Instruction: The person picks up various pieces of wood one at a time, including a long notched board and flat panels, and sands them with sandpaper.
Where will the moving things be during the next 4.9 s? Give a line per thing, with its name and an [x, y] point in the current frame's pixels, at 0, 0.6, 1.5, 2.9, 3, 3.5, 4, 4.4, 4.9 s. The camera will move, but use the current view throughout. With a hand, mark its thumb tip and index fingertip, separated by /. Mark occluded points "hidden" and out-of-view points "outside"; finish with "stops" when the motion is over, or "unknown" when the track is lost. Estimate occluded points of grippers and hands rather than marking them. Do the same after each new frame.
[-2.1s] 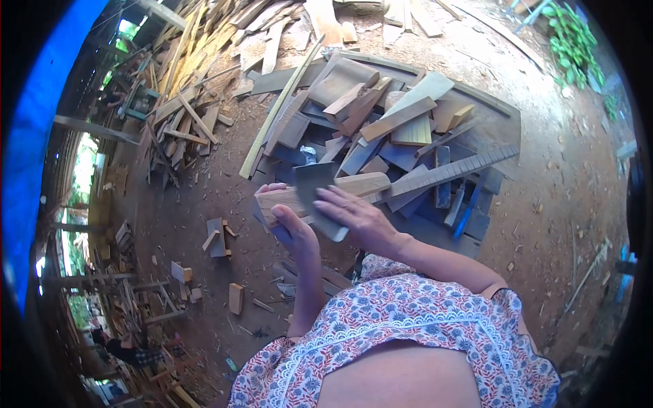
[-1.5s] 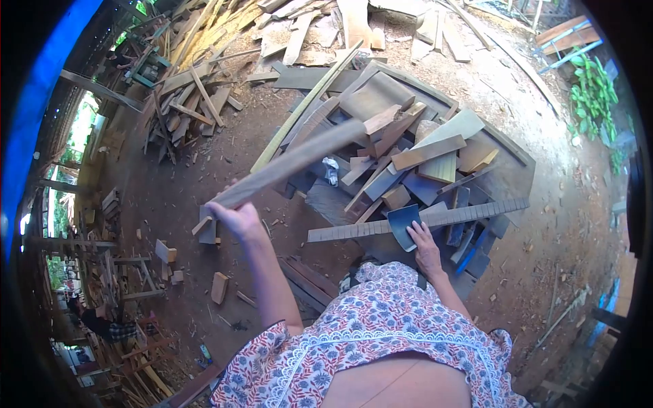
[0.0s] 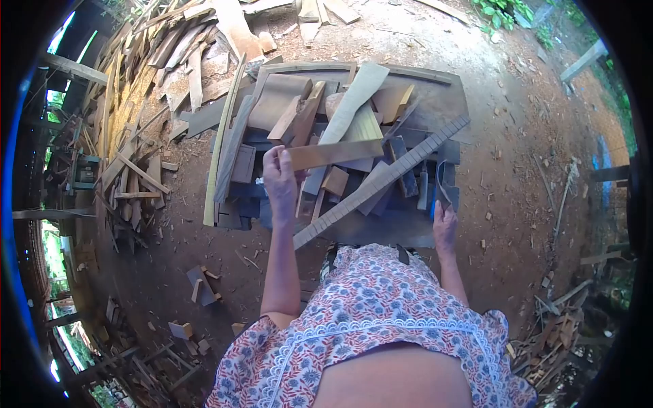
dark sandpaper sheet: [443, 186] [337, 194] [377, 184] [359, 197] [346, 210] [371, 191] [368, 187] stops
flat brown wooden strip: [332, 154] [357, 194] [363, 239] [340, 208] [342, 205] [256, 202] [221, 146] [225, 157] [225, 157]
left hand: [283, 150]/[288, 150] [312, 193]/[311, 195] [343, 234]/[336, 223] [314, 225]/[320, 231] [315, 224]/[321, 228] [233, 248]/[244, 243] [203, 169]/[213, 164] [229, 159]/[235, 161] [306, 136]/[318, 136]
right hand: [438, 204]/[440, 191] [353, 225]/[338, 206] [398, 199]/[382, 190] [378, 214]/[361, 203] [368, 224]/[350, 213] [390, 205]/[373, 197] [384, 205]/[368, 192] [379, 205]/[365, 189] [384, 202]/[370, 188]

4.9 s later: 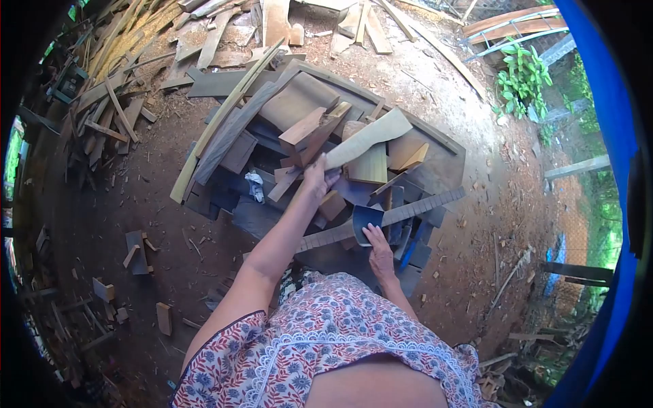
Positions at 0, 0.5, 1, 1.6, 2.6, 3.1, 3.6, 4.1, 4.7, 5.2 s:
dark sandpaper sheet: [367, 223] [446, 242] [455, 229] [377, 267] [406, 211] [421, 213] [427, 290] [386, 218] [343, 297] [342, 305]
pale paddle-shaped board: [365, 139] [384, 146] [410, 262] [426, 283] [420, 294] [425, 310] [449, 308] [384, 292] [393, 310] [392, 323]
left hand: [322, 153]/[331, 158] [332, 141]/[325, 126] [335, 242]/[319, 237] [351, 320]/[334, 264] [347, 343]/[310, 283] [349, 372]/[322, 316] [411, 349]/[378, 307] [271, 361]/[274, 318] [282, 364]/[292, 344] [294, 378]/[301, 354]
right hand: [374, 246]/[367, 229] [444, 258]/[444, 251] [452, 246]/[453, 234] [383, 287]/[384, 278] [406, 226]/[402, 214] [422, 225]/[418, 213] [423, 293]/[435, 278] [390, 238]/[384, 223] [366, 308]/[355, 303] [369, 306]/[357, 310]

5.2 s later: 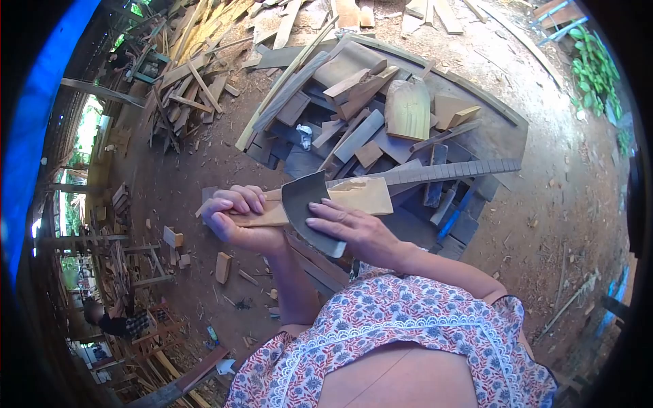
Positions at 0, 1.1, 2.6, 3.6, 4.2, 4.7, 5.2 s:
dark sandpaper sheet: [309, 209] [442, 189] [466, 228] [384, 175] [403, 145] [388, 171] [397, 176]
pale paddle-shaped board: [311, 203] [277, 87] [300, 88] stops
wide yellow-green wood block: [408, 109] [408, 109] [400, 101] [382, 198] [386, 194] [380, 202] [371, 204]
left hand: [206, 215]/[225, 205] [202, 153]/[218, 136] [384, 97]/[382, 101] [353, 198]/[361, 200] [366, 206]/[363, 197] [356, 205]/[357, 199] [339, 213]/[349, 207]
right hand: [347, 227]/[319, 215] [442, 201]/[440, 201] [455, 237]/[454, 242] [392, 194]/[380, 182] [402, 160]/[390, 150] [403, 195]/[389, 181] [412, 206]/[405, 182]

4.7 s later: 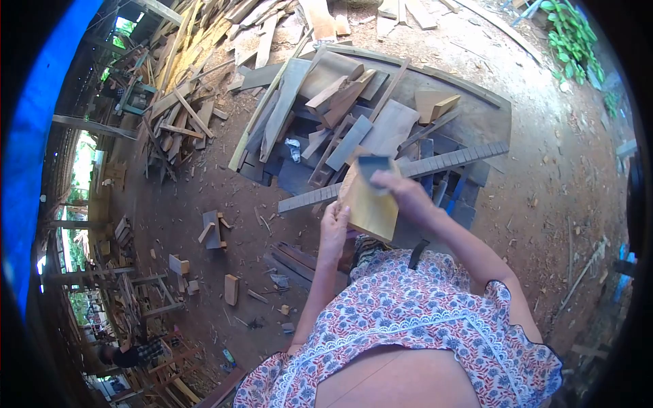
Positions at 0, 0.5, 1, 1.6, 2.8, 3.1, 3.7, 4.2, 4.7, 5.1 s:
dark sandpaper sheet: [374, 170] [381, 172] [339, 165] [361, 162] [359, 210] [377, 191] [405, 165] [401, 172] [404, 181] [417, 217]
wide yellow-green wood block: [369, 201] [362, 205] [350, 188] [341, 201] [351, 194] [345, 199] [285, 142] [262, 98] stops
left hand: [347, 207]/[348, 202] [332, 217]/[342, 210] [345, 213]/[338, 199] [327, 208]/[328, 203] [327, 209]/[334, 205] [327, 210]/[333, 206] [262, 167]/[274, 159] [246, 114]/[252, 111] [280, 134]/[287, 136] [336, 162]/[331, 150]
right hand: [392, 191]/[376, 179] [401, 199]/[390, 177] [361, 190]/[342, 174] [369, 190]/[356, 175] [382, 226]/[362, 218] [392, 212]/[374, 197] [415, 192]/[404, 172] [400, 195]/[401, 178] [396, 202]/[402, 194] [403, 229]/[411, 228]

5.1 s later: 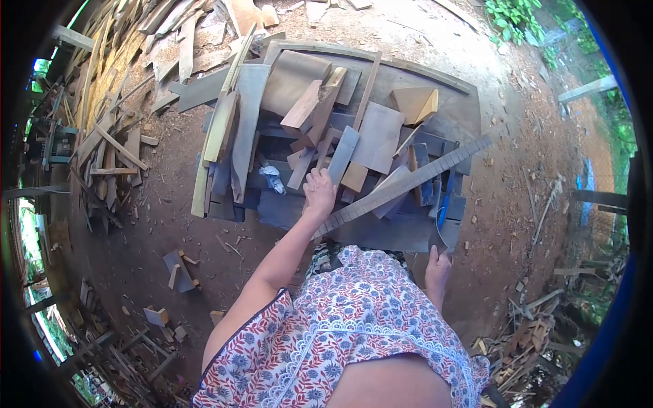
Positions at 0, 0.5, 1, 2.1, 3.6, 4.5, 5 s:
dark sandpaper sheet: [442, 232] [452, 201] [387, 200] [381, 201] [372, 236] [417, 187] [419, 197]
short pale grey slat: [342, 155] [357, 176] [364, 220] [370, 230] [393, 223] [294, 197] [238, 138]
left hand: [334, 187]/[325, 174] [338, 186]/[336, 181] [350, 224]/[360, 220] [364, 239]/[363, 230] [356, 242]/[358, 229] [279, 223]/[277, 214] [225, 163]/[230, 156]
right hand: [434, 247]/[435, 241] [447, 224]/[449, 207] [397, 219]/[384, 211] [394, 222]/[381, 211] [390, 253]/[374, 247] [429, 208]/[418, 195] [427, 220]/[423, 205]

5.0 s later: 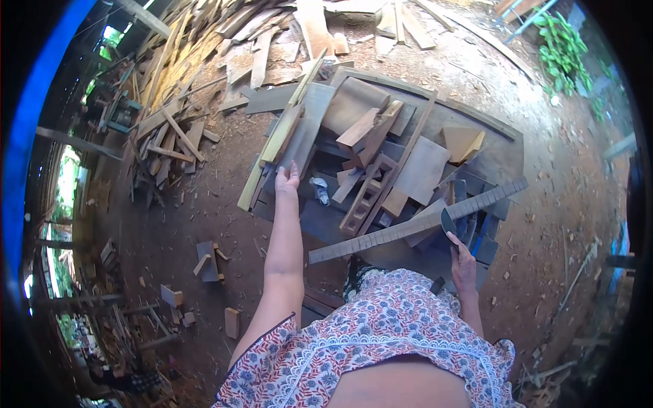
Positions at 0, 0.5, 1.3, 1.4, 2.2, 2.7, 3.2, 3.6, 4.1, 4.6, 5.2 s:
dark sandpaper sheet: [449, 224] [459, 223] [488, 221] [474, 211] [413, 235] [416, 232] [459, 202] [436, 220] [431, 228] [409, 233] [409, 228]
reddish wooden wedge block: [358, 131] [357, 134] [429, 213] [432, 228] [424, 233] [408, 236] [420, 230] [414, 237] [412, 246] [405, 243] [408, 253]
left hand: [280, 166]/[286, 162] [333, 145]/[345, 156] [403, 225]/[391, 202] [408, 242]/[399, 219] [401, 249]/[387, 238] [386, 238]/[378, 233] [398, 239]/[383, 213] [398, 246]/[385, 218] [401, 257]/[375, 220] [394, 255]/[368, 223] [396, 256]/[383, 234]
right hand: [453, 248]/[451, 233] [461, 244]/[461, 229] [488, 240]/[489, 225] [477, 237]/[477, 221] [426, 255]/[413, 245] [427, 248]/[413, 239] [463, 226]/[457, 209] [444, 245]/[432, 229] [442, 247]/[430, 236] [422, 253]/[408, 242] [430, 244]/[417, 234]

